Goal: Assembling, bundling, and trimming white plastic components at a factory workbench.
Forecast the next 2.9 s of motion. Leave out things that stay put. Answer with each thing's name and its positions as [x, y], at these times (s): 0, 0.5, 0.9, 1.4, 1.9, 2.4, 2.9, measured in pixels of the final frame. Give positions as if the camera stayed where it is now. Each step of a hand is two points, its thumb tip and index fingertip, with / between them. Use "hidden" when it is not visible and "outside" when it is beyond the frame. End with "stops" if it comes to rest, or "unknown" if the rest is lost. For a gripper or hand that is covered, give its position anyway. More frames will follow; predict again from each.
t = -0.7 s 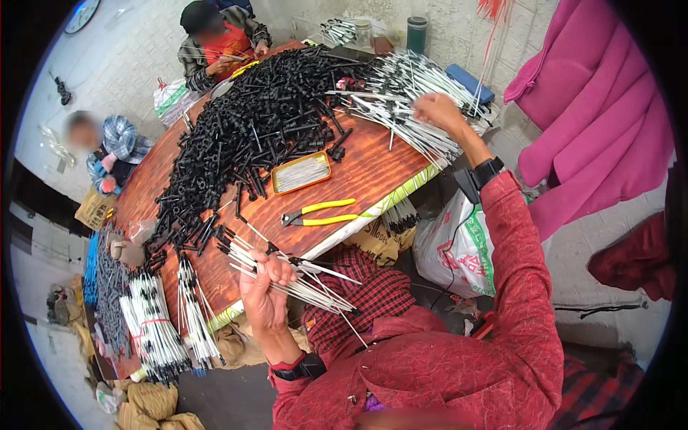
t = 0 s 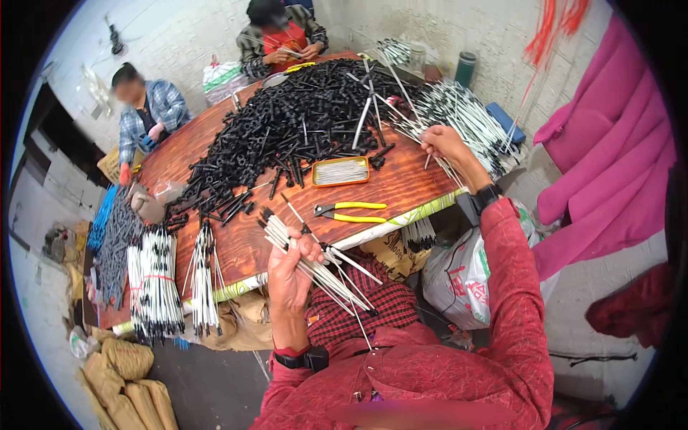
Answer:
bundle of white plastic ribs with black tips: [314, 263] [304, 255] [298, 267] [295, 267] [285, 260] [289, 262] [299, 258]
small bunch of white hinged plastic ribs: [393, 110] [340, 160] [327, 134] [298, 241] [303, 229] [300, 243] hidden
left hand: [290, 242]/[293, 232] [285, 223]/[292, 205] [263, 235]/[273, 218] [261, 236]/[272, 224] [251, 231]/[260, 214] [252, 235]/[265, 220] [299, 244]/[317, 234]
right hand: [419, 136]/[417, 139] [384, 242]/[382, 241] [387, 223]/[378, 225] [364, 276]/[364, 268] [363, 263]/[358, 265] [365, 265]/[358, 280] [362, 244]/[360, 241]

